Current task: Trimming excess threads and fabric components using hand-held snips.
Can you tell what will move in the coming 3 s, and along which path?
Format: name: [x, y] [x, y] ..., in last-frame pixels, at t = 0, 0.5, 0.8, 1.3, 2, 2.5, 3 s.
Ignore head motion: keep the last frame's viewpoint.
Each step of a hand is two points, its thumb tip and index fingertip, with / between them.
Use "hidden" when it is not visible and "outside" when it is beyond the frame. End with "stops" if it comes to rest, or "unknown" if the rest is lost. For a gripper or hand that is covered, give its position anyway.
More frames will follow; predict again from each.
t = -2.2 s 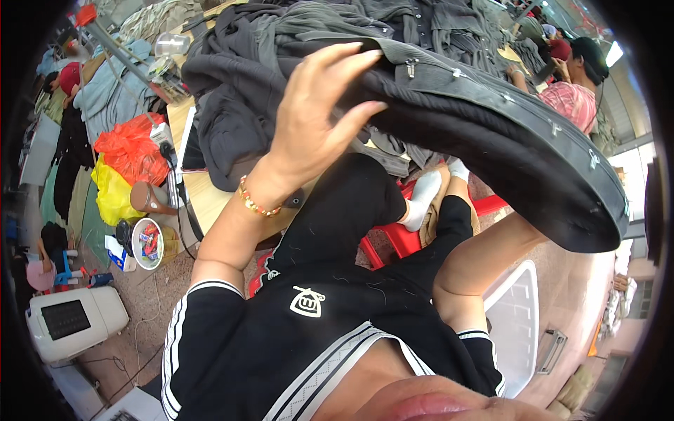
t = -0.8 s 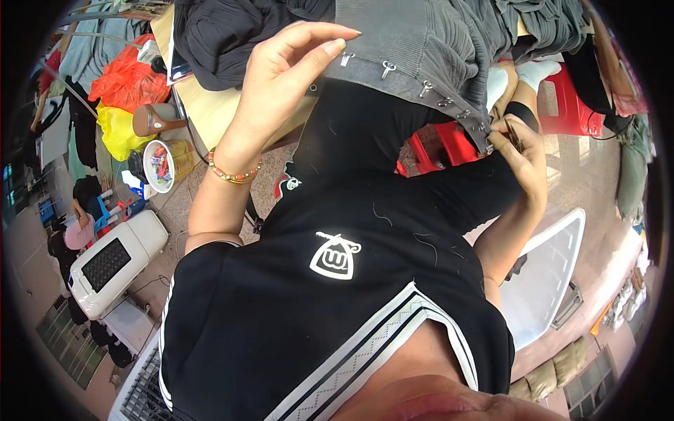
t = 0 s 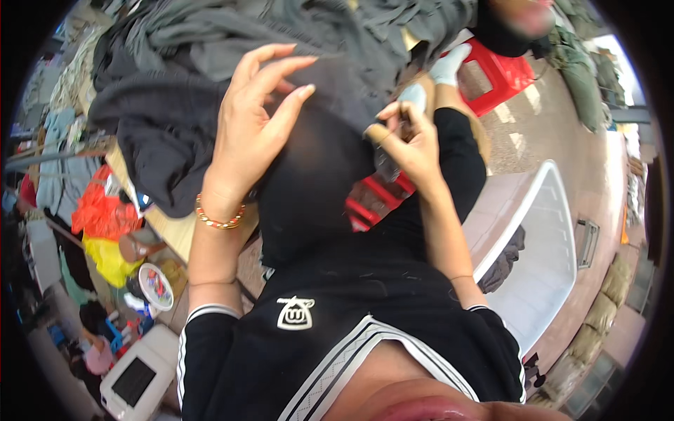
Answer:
grey ribbed garment with metal hooks: [342, 84] [354, 88] [340, 81] [300, 166] [311, 153] [300, 150] [283, 149]
metal thread snips: [404, 128] [380, 136] [380, 141] [392, 226] [381, 210] [363, 178] [303, 189]
left hand: [304, 93]/[310, 60] [313, 91]/[311, 79] [296, 83]/[299, 76] [254, 198]/[260, 192] [287, 186]/[280, 169] [280, 183]/[273, 177] [273, 183]/[265, 178]
right hand: [370, 133]/[381, 121] [357, 146]/[356, 136] [358, 144]/[361, 139] [382, 199]/[367, 185] [357, 197]/[355, 184] [357, 192]/[350, 160] [318, 196]/[295, 172]

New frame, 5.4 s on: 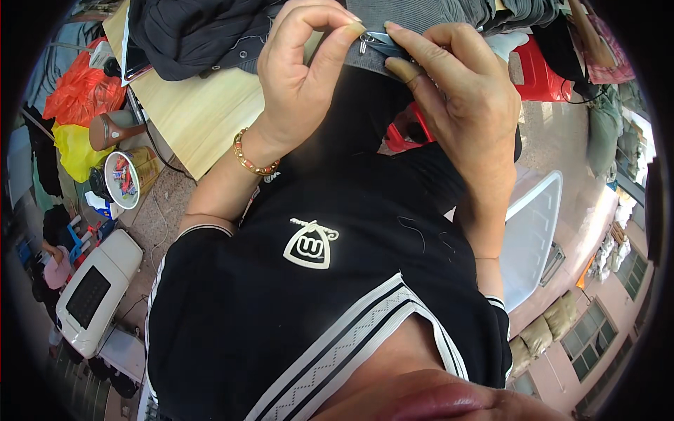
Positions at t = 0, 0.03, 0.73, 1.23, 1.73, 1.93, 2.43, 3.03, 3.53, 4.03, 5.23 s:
grey ribbed garment with metal hooks: [405, 13] [405, 12] [412, 29] [421, 38] [427, 42] [418, 41] [380, 47] [393, 53] [398, 61] [407, 64] [377, 34]
metal thread snips: [390, 45] [389, 45] [498, 100] [478, 107] [489, 117] [485, 115] [473, 105] [472, 117] [460, 116] [454, 120] hidden
left hand: [346, 32]/[350, 24] [346, 32]/[350, 23] [367, 162]/[349, 132] [389, 72]/[410, 40] [388, 77]/[382, 66] [365, 54]/[380, 24] [291, 39]/[289, 25] outside [352, 48]/[357, 13] [369, 75]/[394, 72] [276, 12]/[270, 6]
right hand: [405, 68]/[398, 31] [404, 66]/[396, 29] [476, 95]/[492, 72] [463, 106]/[473, 79] [469, 110]/[484, 88] [467, 110]/[479, 87] [451, 104]/[459, 77] [450, 113]/[458, 88] [440, 115]/[445, 87] [433, 118]/[439, 89] outside

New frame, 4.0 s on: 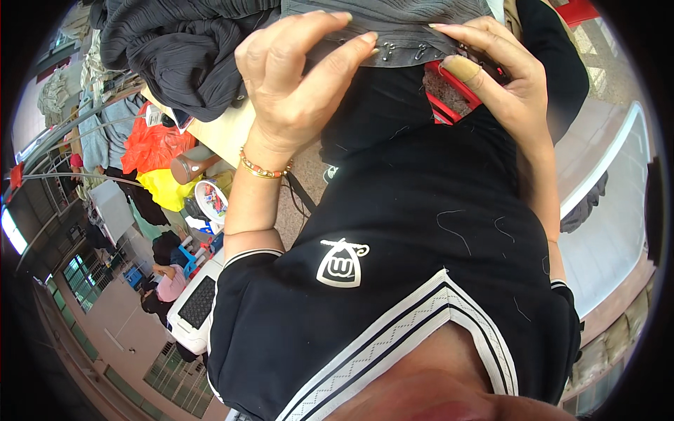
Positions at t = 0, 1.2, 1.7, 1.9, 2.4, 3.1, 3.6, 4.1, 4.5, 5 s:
grey ribbed garment with metal hooks: [390, 19] [344, 7] [376, 2] [380, 2] [362, 8] outside [353, 0] outside outside outside
metal thread snips: [476, 59] hidden hidden hidden [418, 33] [466, 7] outside outside outside [481, 2]
left hand: [354, 50]/[366, 37] [255, 36]/[248, 33] [328, 41]/[320, 12] [351, 35]/[353, 10] [366, 47]/[360, 41] [367, 60]/[357, 50] [289, 48]/[277, 47] [272, 41]/[258, 25] [370, 22]/outside [332, 27]/[322, 22]
right hand: [452, 66]/[439, 29] outside outside outside [422, 49]/[411, 3] [427, 11]/outside outside outside outside [463, 16]/outside

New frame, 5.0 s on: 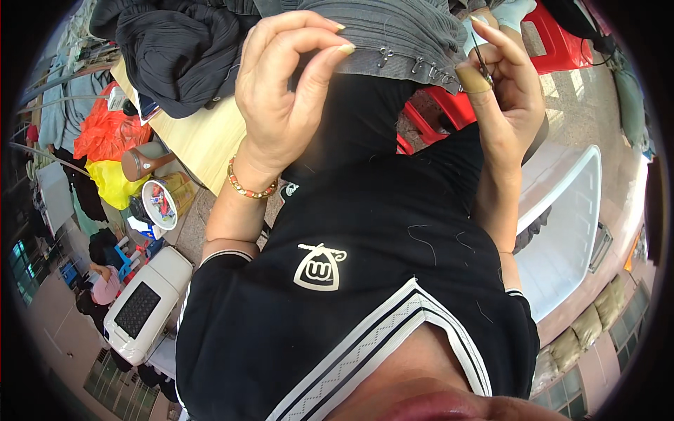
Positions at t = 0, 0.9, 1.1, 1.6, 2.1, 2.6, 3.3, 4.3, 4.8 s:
metal thread snips: [481, 61] [409, 67] [407, 67] [434, 71] [461, 74] [412, 71] [530, 2] hidden [536, 18]
left hand: [343, 51]/[338, 44] [377, 99]/[368, 87] [372, 99]/[363, 87] [380, 105]/[371, 93] [380, 69]/[387, 53] [388, 99]/[395, 88] [388, 93]/[387, 65] [373, 76]/[369, 25] [171, 8]/outside
right hand: [461, 69]/[478, 23] [413, 82]/[416, 50] [411, 82]/[414, 50] [426, 81]/[435, 54] [437, 83]/[455, 48] [413, 88]/[416, 48] [565, 29]/outside unknown

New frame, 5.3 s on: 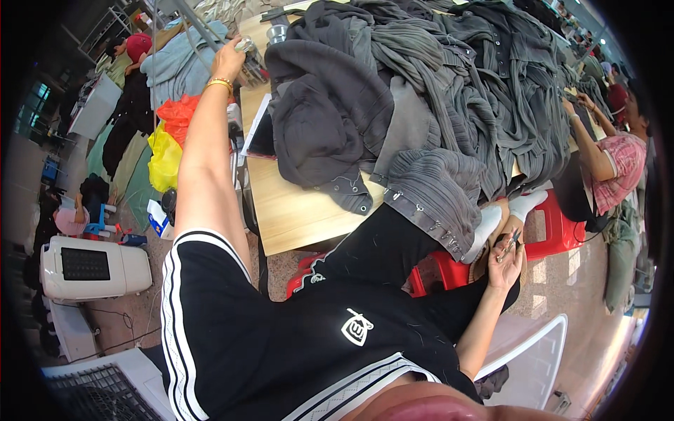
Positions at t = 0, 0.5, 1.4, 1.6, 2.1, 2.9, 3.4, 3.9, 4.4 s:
grey ribbed garment with metal hooks: [432, 184] [432, 184] [432, 184] [432, 184] [432, 184] [421, 192] [420, 194] [444, 207] [444, 207]
metal thread snips: [508, 245] [505, 260] [501, 257] [495, 255] [555, 261] [486, 210] [483, 216] [478, 225] [447, 233]
left hand: [238, 52]/[240, 38] [248, 56]/[241, 48] [244, 52]/[237, 37] [243, 39]/[239, 22] [399, 162]/[422, 126] [370, 176]/[381, 160] [375, 178]/[386, 164] [417, 215]/[432, 206] [413, 218]/[416, 212]
right hand: [523, 248]/[516, 227] [518, 264]/[514, 246] [512, 258]/[506, 242] [509, 255]/[504, 239] [575, 260]/[571, 242] [472, 204]/[472, 207] [477, 179]/[468, 176] [478, 238]/[491, 217] [441, 244]/[449, 221]

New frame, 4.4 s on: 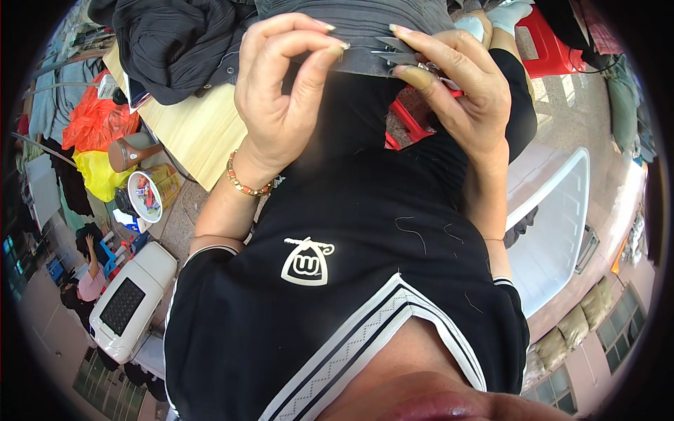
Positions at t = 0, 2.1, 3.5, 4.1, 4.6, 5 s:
grey ribbed garment with metal hooks: [363, 19] [370, 12] [355, 36] stops
metal thread snips: [409, 57] [359, 41] [444, 72] [403, 71] [373, 71] [448, 56]
left hand: [337, 53]/[334, 41] [309, 33]/[321, 19] [313, 49]/[319, 24] [311, 59]/[312, 53] [331, 84]/[329, 77] [356, 136]/[337, 122]
right hand: [405, 76]/[402, 35] [374, 63]/[351, 26] [418, 83]/[420, 45] [400, 85]/[396, 48] [383, 88]/[370, 50] [429, 66]/[446, 26]

